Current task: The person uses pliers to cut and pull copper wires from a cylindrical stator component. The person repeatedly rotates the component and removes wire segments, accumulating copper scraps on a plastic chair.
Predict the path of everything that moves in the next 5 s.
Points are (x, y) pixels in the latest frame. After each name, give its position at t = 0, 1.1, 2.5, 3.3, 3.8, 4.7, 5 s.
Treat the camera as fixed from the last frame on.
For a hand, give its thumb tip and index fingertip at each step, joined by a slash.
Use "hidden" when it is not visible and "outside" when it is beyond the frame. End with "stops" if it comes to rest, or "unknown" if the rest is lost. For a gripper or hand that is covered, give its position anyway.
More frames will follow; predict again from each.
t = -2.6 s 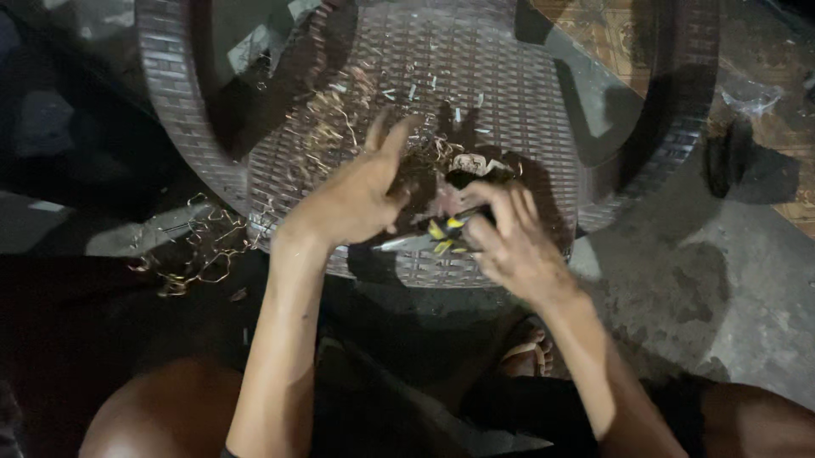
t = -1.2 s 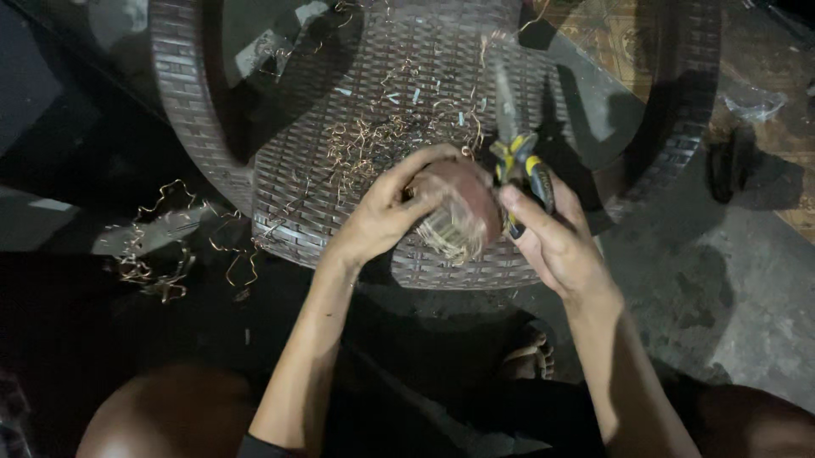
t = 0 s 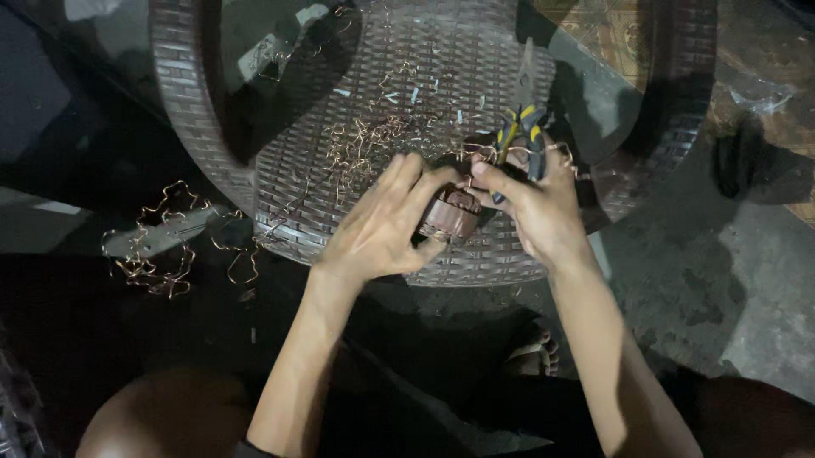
cylindrical stator with copper windings: (451, 211) (431, 209) (433, 173) (451, 168) (448, 168) (433, 176) (436, 178)
yellow and black needle-nose pliers: (523, 121) (525, 156) (500, 189) (476, 208) (491, 213) (482, 244) (472, 233)
left hand: (437, 242)/(447, 175) (424, 161)/(419, 178) (442, 173)/(420, 149) (466, 189)/(449, 133) (459, 171)/(435, 120) (371, 127)/(405, 159) (381, 128)/(416, 146)
right hand: (480, 168)/(496, 136) (494, 207)/(504, 182) (486, 234)/(489, 210) (499, 243)/(489, 196) (507, 251)/(494, 237) (506, 300)/(506, 251) (486, 279)/(490, 252)

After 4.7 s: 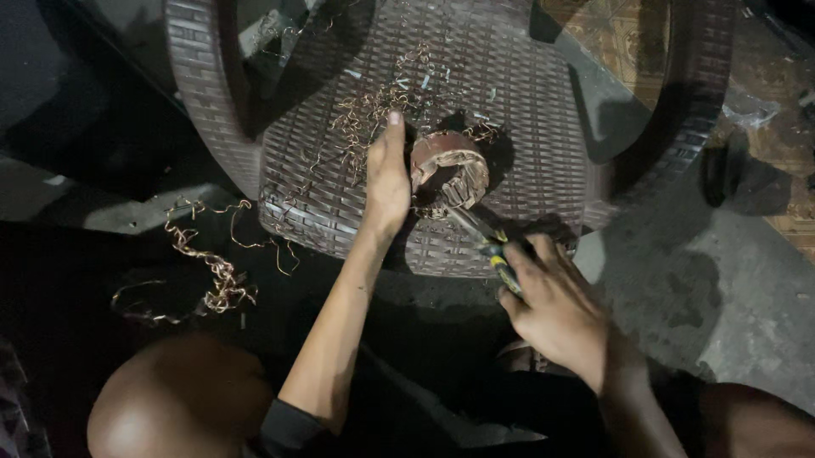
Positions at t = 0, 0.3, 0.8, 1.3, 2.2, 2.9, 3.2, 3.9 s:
cylindrical stator with copper windings: (448, 170) (450, 173) (450, 174) (450, 178) (443, 175) (433, 174) (424, 171) (427, 161)
yellow and black needle-nose pliers: (490, 242) (480, 230) (488, 221) (462, 230) (469, 224) (463, 239) (466, 246) (475, 252)
left hand: (391, 116)/(420, 151) (401, 118)/(431, 139) (408, 121)/(411, 121) (414, 123)/(436, 133) (402, 121)/(411, 151) (385, 113)/(415, 131) (371, 119)/(405, 117) (371, 116)/(402, 126)
right hand: (511, 298)/(513, 249) (492, 276)/(497, 250) (483, 266)/(478, 251) (466, 260)/(478, 210) (486, 257)/(464, 247) (488, 265)/(452, 251) (497, 280)/(463, 267) (472, 304)/(483, 260)

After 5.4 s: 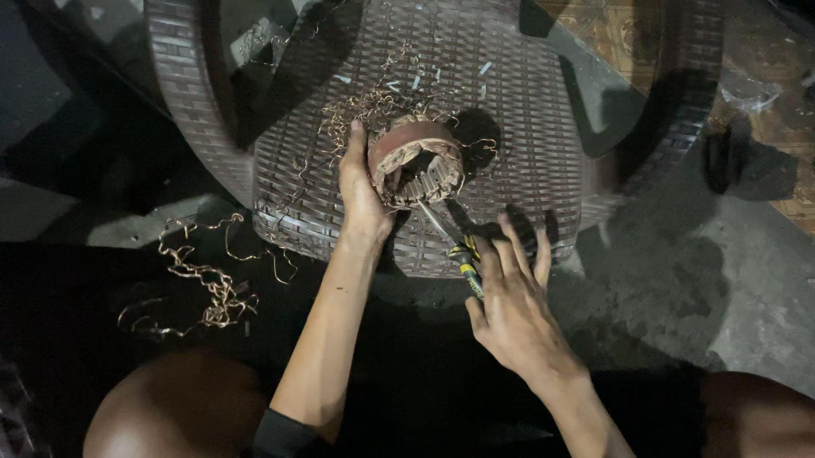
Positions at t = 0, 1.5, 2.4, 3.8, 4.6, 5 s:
cylindrical stator with copper windings: (415, 162) (418, 170) (409, 176) (440, 174) stops
yellow and black needle-nose pliers: (462, 253) (468, 246) (464, 260) (490, 243) (478, 205) (462, 232)
left hand: (353, 124)/(391, 116) (366, 108)/(373, 168) (395, 170)/(381, 136) (431, 174)/(426, 145) stops
right hand: (470, 301)/(482, 238) (480, 294)/(487, 231) (481, 307)/(490, 257) (494, 292)/(501, 243) (496, 235)/(467, 220) (469, 270)/(488, 221)

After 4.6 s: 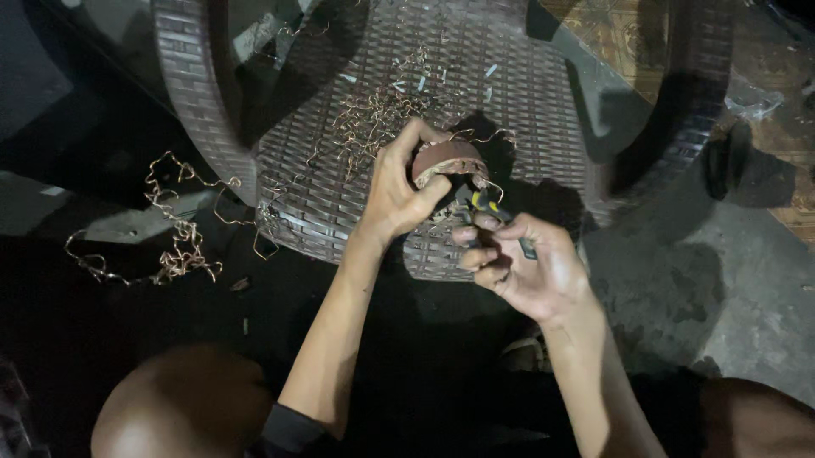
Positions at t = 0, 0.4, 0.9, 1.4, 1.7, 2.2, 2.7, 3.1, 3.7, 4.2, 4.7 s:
cylindrical stator with copper windings: (450, 176) (446, 175) (444, 173) (442, 175) (444, 178) (450, 177) (456, 160) (457, 161) (463, 162) (457, 164) (454, 162)
yellow and black needle-nose pliers: (481, 205) (464, 232) (459, 217) (478, 233) (474, 251) (480, 247) (482, 226) (498, 242) (498, 199) (496, 221) (499, 225)
left hand: (443, 177)/(437, 148) (438, 175)/(436, 145) (443, 171)/(433, 144) (427, 165)/(427, 147) (429, 171)/(433, 148) (422, 171)/(433, 148) (430, 189)/(413, 134) (438, 184)/(411, 127) (441, 176)/(419, 124) (438, 190)/(434, 127) (432, 192)/(431, 121)
right hand: (499, 235)/(470, 220) (471, 270)/(490, 221) (460, 248)/(463, 218) (486, 279)/(478, 254) (482, 295)/(496, 241) (493, 292)/(473, 252) (485, 265)/(500, 218) (489, 268)/(513, 244) (521, 201)/(503, 216) (494, 237)/(522, 228) (495, 248)/(523, 230)

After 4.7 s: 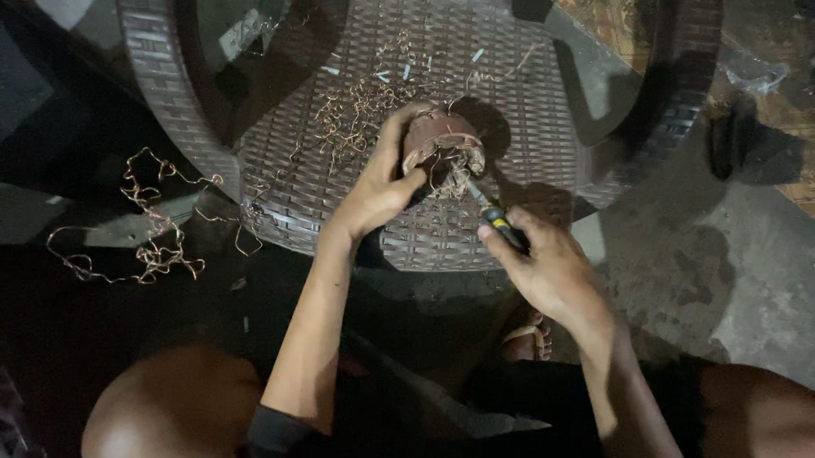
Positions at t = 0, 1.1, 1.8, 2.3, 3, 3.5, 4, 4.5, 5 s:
cylindrical stator with copper windings: (443, 150) (436, 158) (472, 184) (470, 206) (445, 220) (441, 229) (446, 234) (443, 226) (415, 230)
yellow and black needle-nose pliers: (493, 214) (474, 98) (551, 135) (578, 124) (599, 222) (563, 328) (569, 318) (572, 316) (617, 282)
tangle of copper wire scraps: (353, 116) (353, 116) (290, 102) (259, 49) stops
left hand: (422, 182)/(419, 109) (404, 138)/(407, 126) (376, 97)/(343, 89) (434, 146)/(486, 131) (374, 134)/(492, 151) (369, 167)/(478, 169) (377, 182)/(482, 173) (358, 158)/(473, 155) (324, 176)/(438, 161)
right hand: (487, 237)/(518, 218) (464, 151)/(470, 109) (508, 177)/(532, 148) (518, 185)/(547, 155) (598, 281)/(592, 266) (612, 355)/(563, 340) (594, 346)/(555, 332) (600, 357)/(561, 329) (586, 333)/(596, 320)

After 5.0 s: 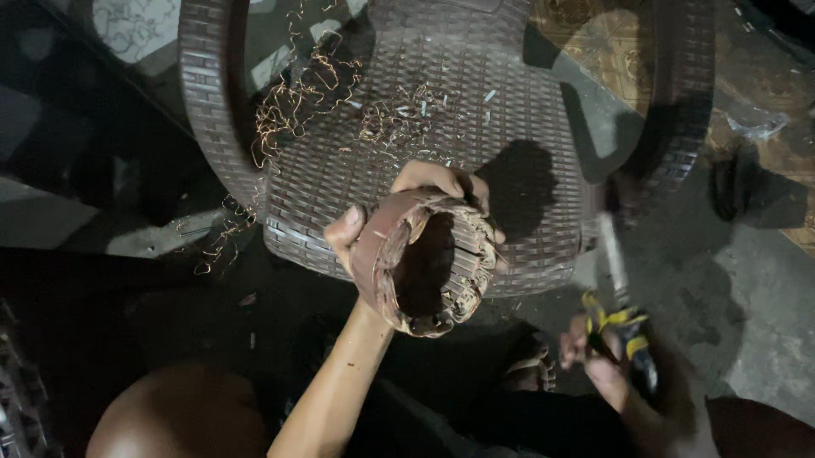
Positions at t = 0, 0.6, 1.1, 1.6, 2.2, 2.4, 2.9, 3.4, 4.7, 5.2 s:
cylindrical stator with copper windings: (425, 262) (450, 283) (460, 294) (437, 287) (427, 274) (430, 273) (435, 274) (432, 260) (450, 218) (450, 222)
yellow and black needle-nose pliers: (618, 316) (578, 258) (578, 253) (553, 244) (550, 318) (539, 327) (533, 327) (527, 321) (528, 270) (520, 256)
left hand: (345, 211)/(448, 200) (381, 247)/(483, 222) (394, 263)/(488, 227) (370, 258)/(455, 227) (351, 257)/(431, 214) (358, 259)/(427, 218) (369, 261)/(434, 217) (361, 231)/(433, 203) (467, 254)/(433, 173) (495, 266)/(440, 178)
right hand: (588, 365)/(598, 352) (523, 304)/(536, 273) (526, 299)/(538, 274) (496, 297)/(511, 272) (541, 347)/(536, 316) (534, 363)/(529, 326) (521, 359)/(533, 312) (511, 344)/(528, 345) (518, 297)/(534, 290) (512, 289)/(527, 281)

